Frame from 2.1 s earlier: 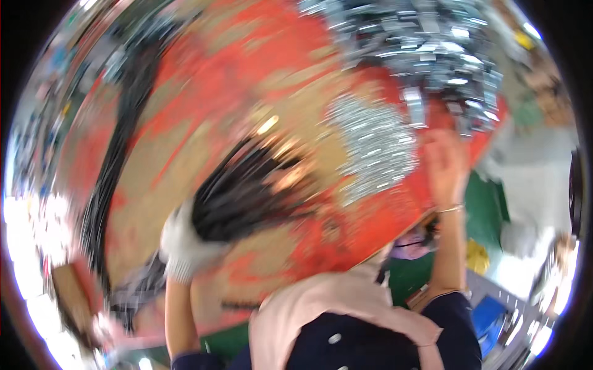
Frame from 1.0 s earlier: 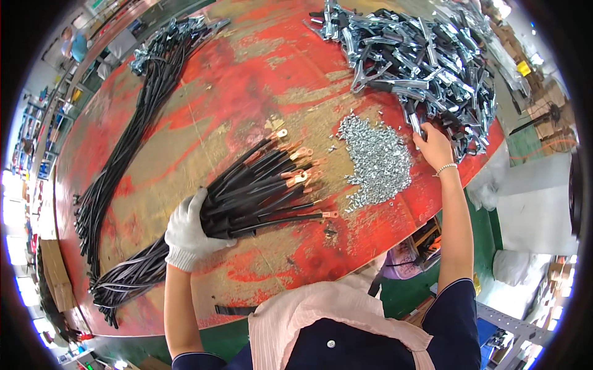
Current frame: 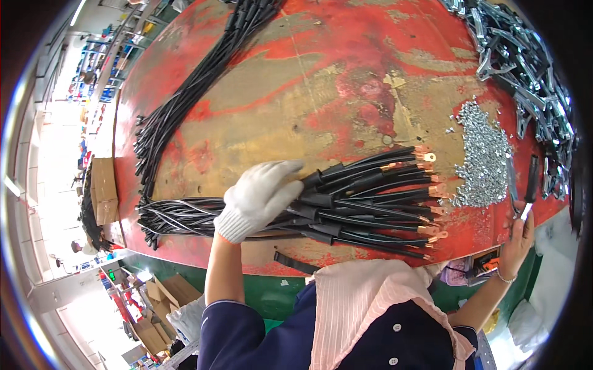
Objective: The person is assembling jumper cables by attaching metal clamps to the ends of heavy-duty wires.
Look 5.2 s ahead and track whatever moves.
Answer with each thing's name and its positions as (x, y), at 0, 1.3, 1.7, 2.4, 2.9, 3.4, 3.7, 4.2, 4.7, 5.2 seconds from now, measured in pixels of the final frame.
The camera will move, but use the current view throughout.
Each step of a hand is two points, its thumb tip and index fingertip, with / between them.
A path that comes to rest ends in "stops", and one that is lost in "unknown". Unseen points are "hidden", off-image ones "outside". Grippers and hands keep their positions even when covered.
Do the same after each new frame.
metal clamp with black grip: (523, 202) (512, 202) (509, 201) (509, 197) (516, 200) (500, 207) (492, 207) (469, 163) (469, 167) (467, 172)
black cable with copper lug: hidden hidden hidden hidden (261, 177) (294, 162) (311, 166) (308, 165) (312, 161) (316, 158)
left hand: (298, 191)/(293, 164) (315, 263)/(320, 247) (290, 234)/(287, 218) (334, 239)/(340, 227) (314, 151)/(314, 139) (389, 127)/(383, 116) (395, 143)/(394, 133) (408, 165)/(398, 161) (416, 160)/(403, 166) (416, 158)/(412, 156)
right hand: (521, 217)/(519, 203) (512, 216)/(505, 202) (510, 215)/(503, 201) (508, 213)/(502, 198) (513, 215)/(510, 198) (498, 228)/(504, 215) (508, 221)/(503, 199) (489, 165)/(474, 145) (481, 177)/(473, 148) (480, 185)/(470, 152)

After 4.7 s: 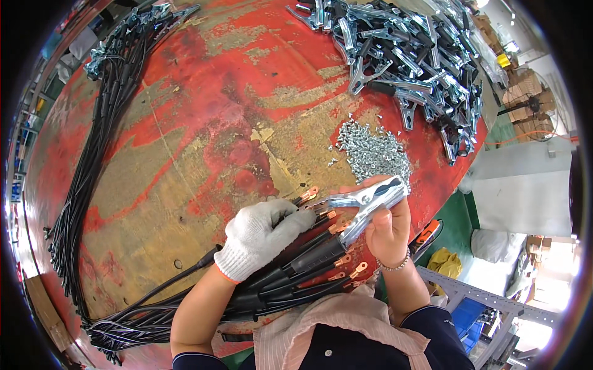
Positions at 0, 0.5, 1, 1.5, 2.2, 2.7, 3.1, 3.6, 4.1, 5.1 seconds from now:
metal clamp with black grip: (366, 204) (366, 209) (304, 154) (348, 182) (368, 204) (267, 139) (275, 151) (312, 162) (323, 157) (314, 156)
black cable with copper lug: (209, 256) (211, 255) (209, 260) (207, 258) (209, 254) (190, 268) (193, 267) (204, 260) stops
left hand: (308, 216)/(297, 221) (307, 216)/(303, 209) (278, 179)/(291, 179) (298, 202)/(300, 197) (307, 217)/(309, 190) (269, 172)/(275, 162) (269, 179)/(276, 166) (286, 196)/(293, 182) (293, 199)/(299, 183) (289, 196)/(297, 181)
right hand: (382, 214)/(365, 179) (383, 227)/(363, 187) (332, 150)/(332, 143) (326, 187)/(323, 166) (350, 189)/(323, 191) (381, 226)/(381, 218) (378, 227)/(381, 222) (341, 202)/(345, 193) (301, 188)/(300, 177) (295, 187)/(298, 174)

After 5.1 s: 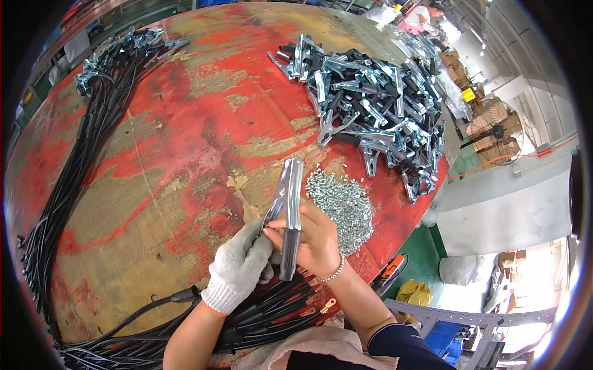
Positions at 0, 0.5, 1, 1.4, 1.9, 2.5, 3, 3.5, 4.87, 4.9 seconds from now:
metal clamp with black grip: (289, 205) (299, 204) (299, 204) (299, 204) (299, 204) (268, 143) (230, 142) stops
black cable with copper lug: (185, 295) (186, 295) (186, 294) (186, 295) (185, 295) (166, 263) (145, 243) stops
metal clamp with black grip: hidden hidden hidden hidden hidden hidden hidden (398, 234) (360, 241) (364, 241)
left hand: (266, 240)/(272, 227) (266, 241)/(273, 230) (268, 240)/(273, 230) (267, 240)/(272, 228) (265, 241)/(270, 228) (237, 182)/(230, 164) (157, 322)/(144, 308) (150, 367)/(142, 362) (235, 252)/(223, 245) (234, 243)/(219, 240)
right hand: (271, 232)/(274, 221) (274, 230)/(276, 222) (272, 233)/(276, 222) (281, 243)/(279, 229) (280, 246)/(278, 227) (332, 149)/(322, 130) unknown

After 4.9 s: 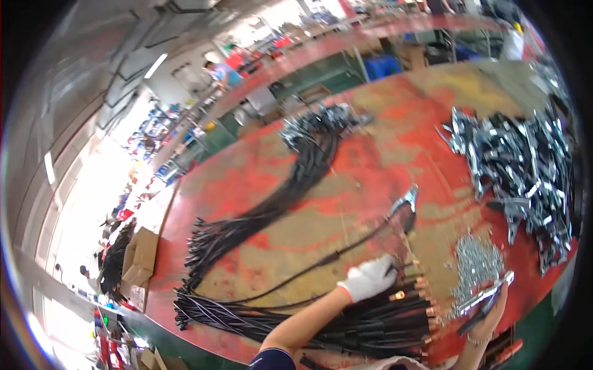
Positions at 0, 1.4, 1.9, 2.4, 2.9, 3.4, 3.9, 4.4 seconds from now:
metal clamp with black grip: (488, 298) (473, 300) (462, 307) (461, 306) (461, 311) (447, 275) (459, 283) (467, 296)
black cable with copper lug: (334, 294) (352, 297) (352, 306) (353, 306) (353, 306) (359, 305) stops
left hand: (393, 272)/(385, 268) (416, 289)/(413, 289) (428, 303)/(419, 304) (428, 303)/(419, 305) (425, 304)/(417, 306) (427, 285)/(431, 284) (429, 290)/(433, 288) (430, 298)/(437, 294)
right hand: (505, 283)/(501, 268) (489, 299)/(489, 283) (473, 308)/(474, 292) (472, 309)/(473, 292) (473, 311)/(474, 293) (469, 261)/(467, 254) (455, 260)/(455, 258) (451, 295)/(451, 286)

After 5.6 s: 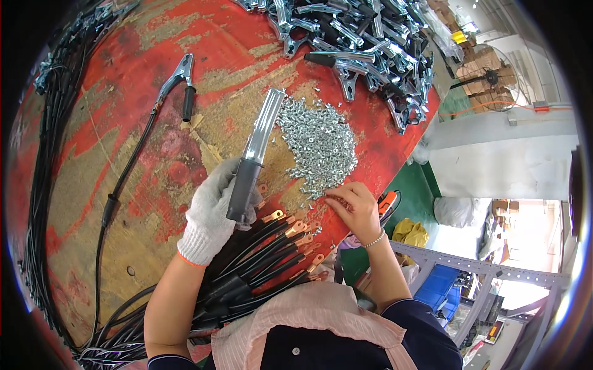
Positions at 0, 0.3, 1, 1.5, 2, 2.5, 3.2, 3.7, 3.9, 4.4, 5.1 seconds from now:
metal clamp with black grip: (254, 150) (269, 156) (300, 152) (295, 153) (297, 154) (298, 152) (294, 152) (297, 152) (296, 152) (289, 154) (179, 79)
black cable with copper lug: (156, 288) (155, 287) (178, 261) (177, 260) (176, 261) (175, 260) (175, 261) (176, 260) (175, 260) (175, 260) (133, 204)
left hand: (245, 177)/(250, 164) (247, 178)/(256, 167) (256, 194)/(260, 177) (256, 192)/(259, 172) (255, 194)/(257, 175) (258, 192)/(259, 172) (255, 192)/(257, 175) (255, 192)/(260, 173) (254, 192)/(260, 173) (251, 189)/(254, 168) (153, 132)/(140, 118)
right hand: (331, 201)/(332, 194) (328, 202)/(330, 196) (272, 181)/(271, 168) (267, 181)/(269, 170) (265, 180)/(268, 169) (267, 179)/(271, 168) (265, 178)/(268, 167) (276, 190)/(276, 174) (280, 188)/(274, 175) (276, 194)/(273, 178) (341, 60)/(341, 55)

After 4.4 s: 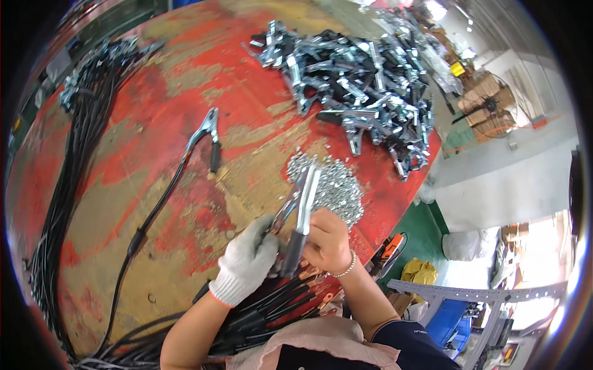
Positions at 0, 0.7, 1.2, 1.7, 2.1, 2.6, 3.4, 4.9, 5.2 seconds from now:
metal clamp with black grip: (302, 206) (210, 135) stops
black cable with copper lug: (201, 292) (163, 240) (171, 242) stops
metal clamp with black grip: hidden (351, 102) (367, 170) (379, 228) (340, 221) (345, 246) (337, 246) (342, 251) (275, 214)
black cable with copper lug: hidden (207, 294) (199, 297) (208, 294) (211, 297) (215, 305) (218, 300) (218, 306) (203, 313)
left hand: (270, 236)/(272, 218) (185, 180)/(172, 166) (254, 237)/(246, 232) (269, 240)/(271, 240) (272, 253)/(273, 254) (282, 265)/(275, 261) (286, 258)/(290, 247) (285, 257)/(291, 230) (265, 235)/(270, 222)
right hand: (291, 241)/(289, 227) (346, 116)/(346, 110) (374, 191)/(373, 158) (405, 211)/(391, 190) (369, 206)/(350, 193) (366, 249)/(345, 224) (352, 246)/(340, 222) (314, 246)/(303, 243) (344, 239)/(343, 233)

